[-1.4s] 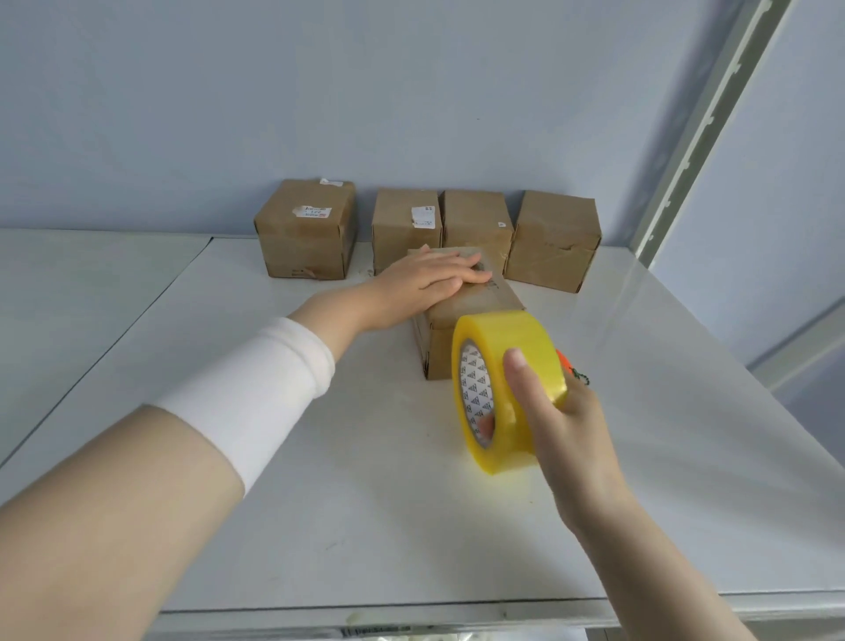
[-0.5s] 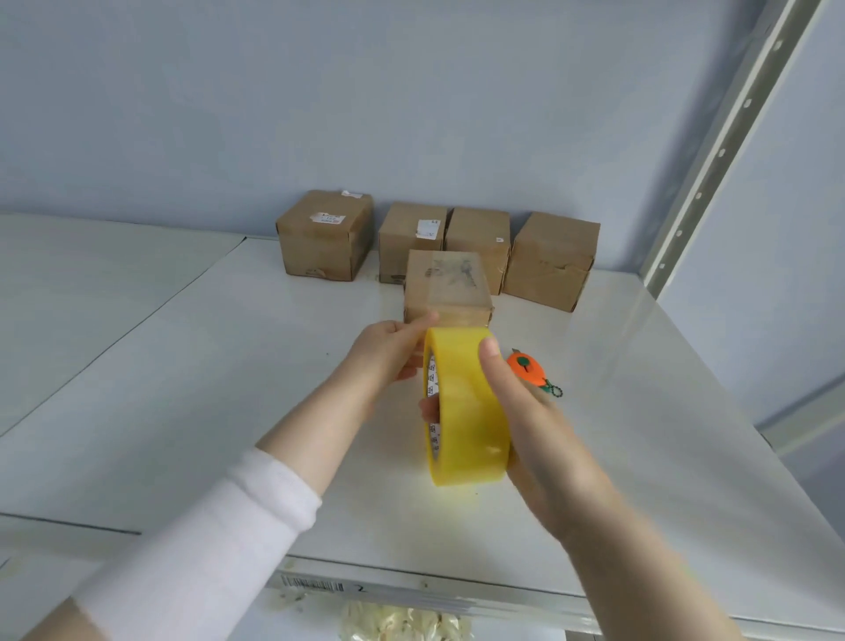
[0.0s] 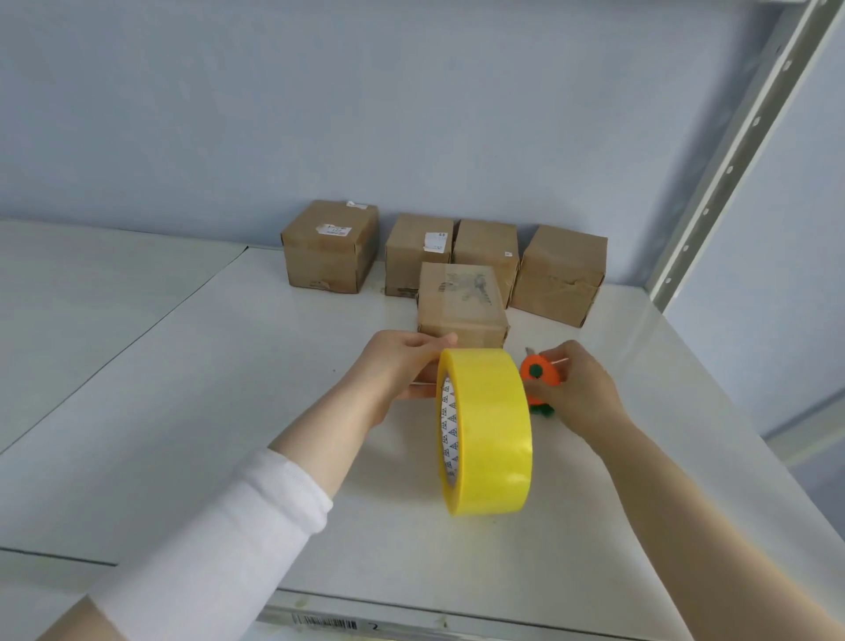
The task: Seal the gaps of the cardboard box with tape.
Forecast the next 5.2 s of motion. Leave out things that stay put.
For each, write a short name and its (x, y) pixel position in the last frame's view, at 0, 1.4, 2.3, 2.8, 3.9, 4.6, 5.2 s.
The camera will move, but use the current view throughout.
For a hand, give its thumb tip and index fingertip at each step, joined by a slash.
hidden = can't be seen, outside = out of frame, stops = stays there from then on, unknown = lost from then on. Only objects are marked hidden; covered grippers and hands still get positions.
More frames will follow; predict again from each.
yellow packing tape roll: (485, 431) (487, 424) (489, 441) (500, 469) (235, 320) (250, 313) (260, 306)
orange carrot-shaped box cutter: (539, 375) (530, 317) (493, 301) (495, 287) (305, 232) (313, 236) (319, 265)
left hand: (455, 337)/(458, 351) (451, 341)/(457, 354) (459, 352)/(463, 361) (453, 357)/(464, 369) (263, 251)/(262, 252) (283, 253)/(279, 246) (293, 245)/(302, 250)
right hand: (517, 374)/(536, 357) (511, 332)/(501, 311) (472, 303)/(489, 281) (468, 293)/(490, 278) (255, 239)/(259, 211) (266, 230)/(269, 208) (432, 243)/(426, 231)

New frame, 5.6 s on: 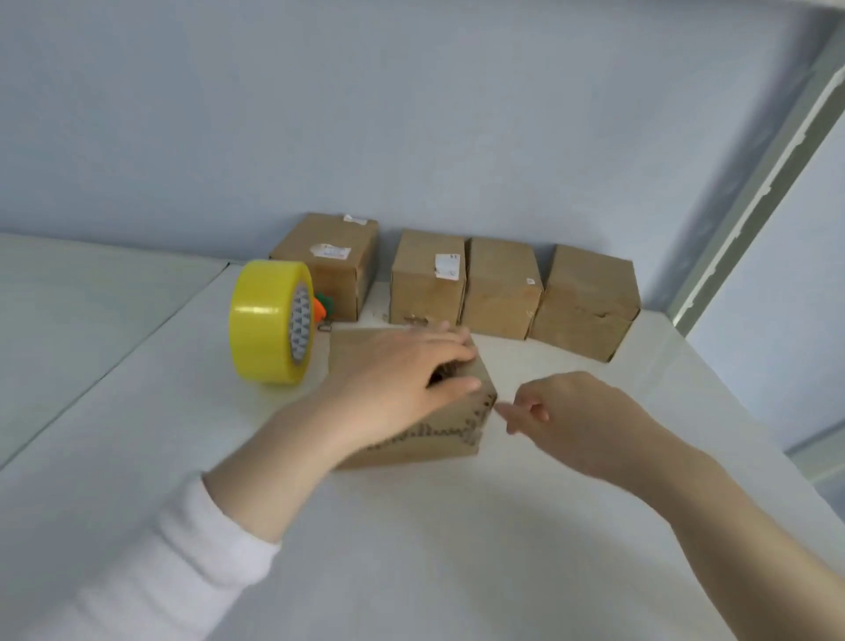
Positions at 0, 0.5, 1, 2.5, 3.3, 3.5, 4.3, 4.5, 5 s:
yellow packing tape roll: (272, 322) (272, 322) (272, 322) (272, 322) (239, 346) (202, 381) (251, 395) (283, 395) (311, 372)
orange carrot-shaped box cutter: (319, 309) (319, 309) (319, 309) (319, 309) (302, 296) (264, 290) (305, 275) (359, 271) (591, 452)
cardboard box with black scribbles: (412, 399) (397, 404) (399, 396) (471, 412) (463, 421) stops
left hand: (486, 380)/(495, 340) (399, 340)/(395, 303) (385, 322)/(397, 304) (425, 341)/(473, 371) (267, 246)/(253, 270) (238, 316)/(193, 294) (282, 299)/(261, 320) (317, 292)/(296, 312) (331, 229)/(320, 240)
right hand: (490, 390)/(510, 420) (418, 353)/(408, 310) (399, 337)/(396, 297) (525, 362)/(467, 382) (331, 221)/(347, 192) (288, 240)/(311, 223) (275, 269)/(287, 247) (347, 243)/(358, 240) (581, 435)/(581, 428)

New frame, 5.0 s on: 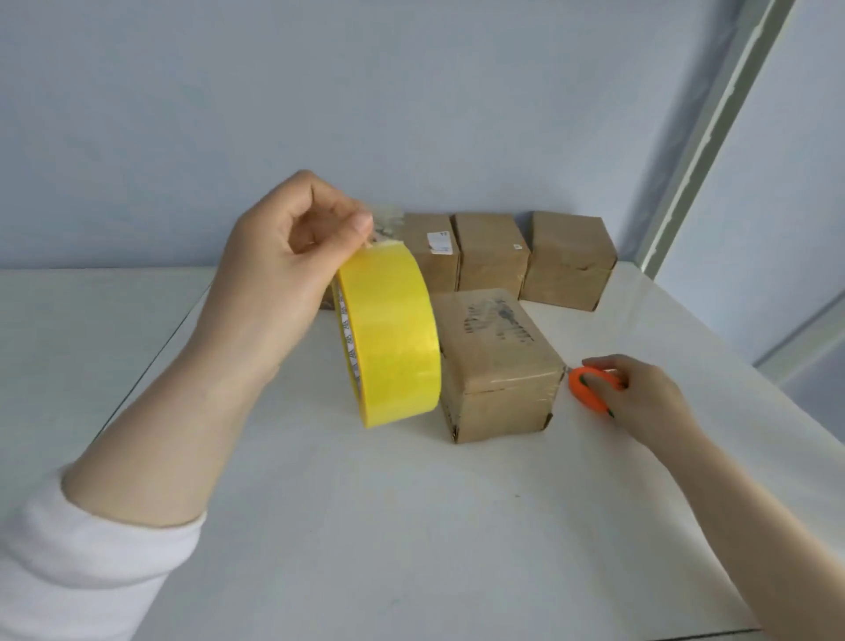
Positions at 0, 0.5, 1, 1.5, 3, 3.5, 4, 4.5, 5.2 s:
yellow packing tape roll: (388, 333) (509, 269) (500, 261) (481, 251) (500, 270) (501, 271) (504, 281) (516, 302) (492, 267)
cardboard box with black scribbles: (499, 365) (499, 365) (499, 365) (485, 371) (498, 387) (498, 387) (494, 392) (493, 406) (474, 361)
left hand: (371, 213)/(366, 223) (465, 189)/(457, 188) (459, 235)/(464, 242) (456, 284)/(462, 279) (468, 291)/(476, 289) (466, 291)/(471, 316) (469, 300)/(469, 316) (462, 299)/(465, 320) (443, 283)/(447, 289)
right hand: (584, 375)/(582, 370) (535, 253)/(516, 271) (485, 280)/(479, 267) (488, 199)/(474, 238) (497, 191)/(497, 263) (503, 185)/(498, 251) (493, 302)/(497, 289) (514, 330)/(495, 337) (464, 304)/(470, 278)

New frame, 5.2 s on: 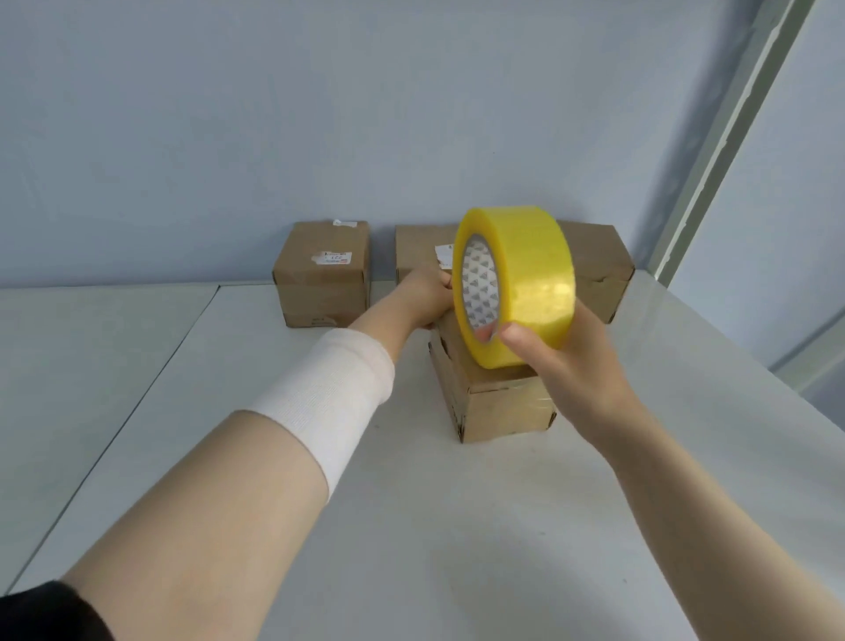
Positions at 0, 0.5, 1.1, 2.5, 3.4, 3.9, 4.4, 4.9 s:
yellow packing tape roll: (514, 287) (559, 392) (580, 447) (573, 504) (530, 466) (540, 468) stops
orange carrot-shaped box cutter: hidden hidden hidden (650, 443) (604, 373) (528, 349) (523, 364) (580, 334)
cardboard box with black scribbles: (491, 383) (462, 361) (478, 351) (531, 364) stops
left hand: (454, 298)/(458, 305) (481, 289)/(466, 308) (486, 285)/(469, 303) (504, 306)/(491, 273) (480, 392)/(489, 390) (485, 375)/(490, 386) (480, 384)/(490, 390) (489, 378)/(497, 389)
right hand: (486, 328)/(489, 299) (574, 435)/(550, 449) (606, 503)/(570, 495) (583, 502)/(537, 510) (591, 358)/(595, 344) (490, 364)/(492, 335) (489, 379)/(487, 353) (544, 354)/(540, 333)

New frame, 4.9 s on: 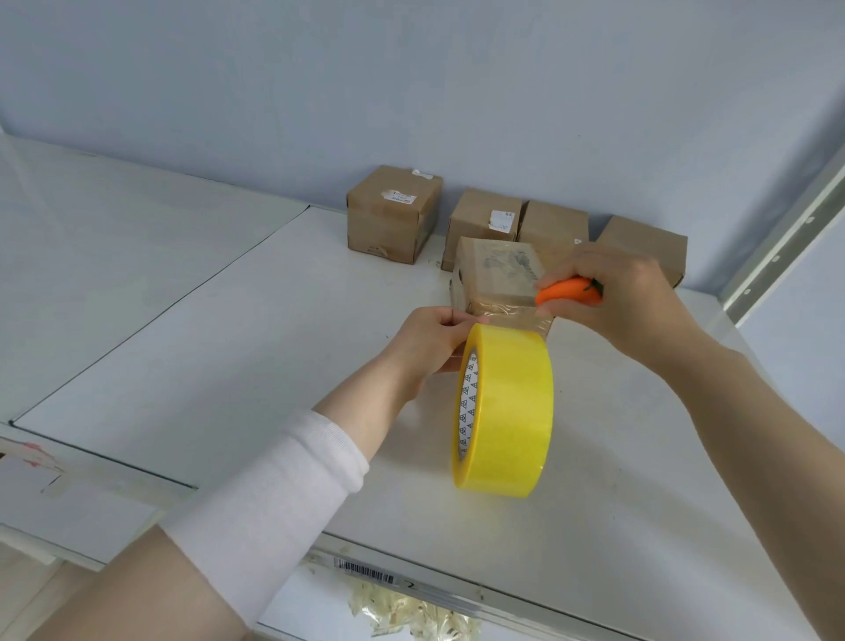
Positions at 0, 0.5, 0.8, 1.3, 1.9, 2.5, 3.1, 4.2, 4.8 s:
yellow packing tape roll: (503, 410) (497, 411) (497, 422) (496, 421) (495, 415) (504, 421) (352, 298) (331, 272) (339, 242)
orange carrot-shaped box cutter: (568, 292) (562, 306) (540, 286) (535, 286) (524, 283) (524, 280) (398, 227) (383, 260) (383, 260)
cardboard box with black scribbles: (500, 287) (500, 287) (500, 287) (500, 287) (500, 287) (500, 287) (500, 287) (481, 281) (497, 291)
left hand: (486, 320)/(489, 330) (482, 331)/(488, 329) (496, 326)/(491, 328) (503, 311)/(507, 315) (511, 313)/(509, 314) (516, 322)/(486, 374) (338, 272)/(346, 278) (387, 191)/(390, 183) (484, 327)/(491, 252)
right hand: (537, 308)/(539, 289) (534, 322)/(536, 301) (515, 278)/(532, 261) (507, 269)/(517, 260) (498, 289)/(509, 258) (505, 276)/(511, 249) (378, 204)/(376, 219) (507, 264)/(511, 248) (485, 316)/(486, 250)

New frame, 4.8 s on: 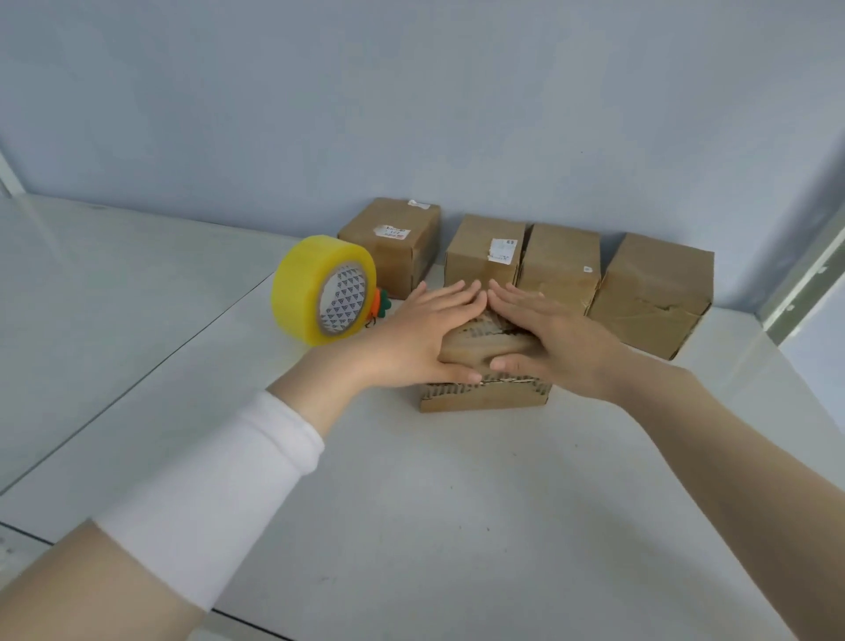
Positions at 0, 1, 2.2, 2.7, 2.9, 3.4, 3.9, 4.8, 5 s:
cardboard box with black scribbles: (485, 353) (496, 388) (504, 380) (503, 378) (505, 374) (543, 376) (531, 380) stops
left hand: (484, 375)/(488, 290) (495, 412)/(508, 300) (448, 316)/(488, 328) (454, 328)/(472, 354) (445, 299)/(465, 337) (476, 372)/(477, 365) (469, 371)/(451, 368) (476, 363)/(470, 333) (470, 325)/(479, 288)
right hand: (484, 365)/(483, 289) (513, 383)/(513, 302) (578, 355)/(562, 338) (550, 381)/(557, 338) (556, 370)/(545, 356) (592, 316)/(602, 343) (548, 384)/(549, 311) stops

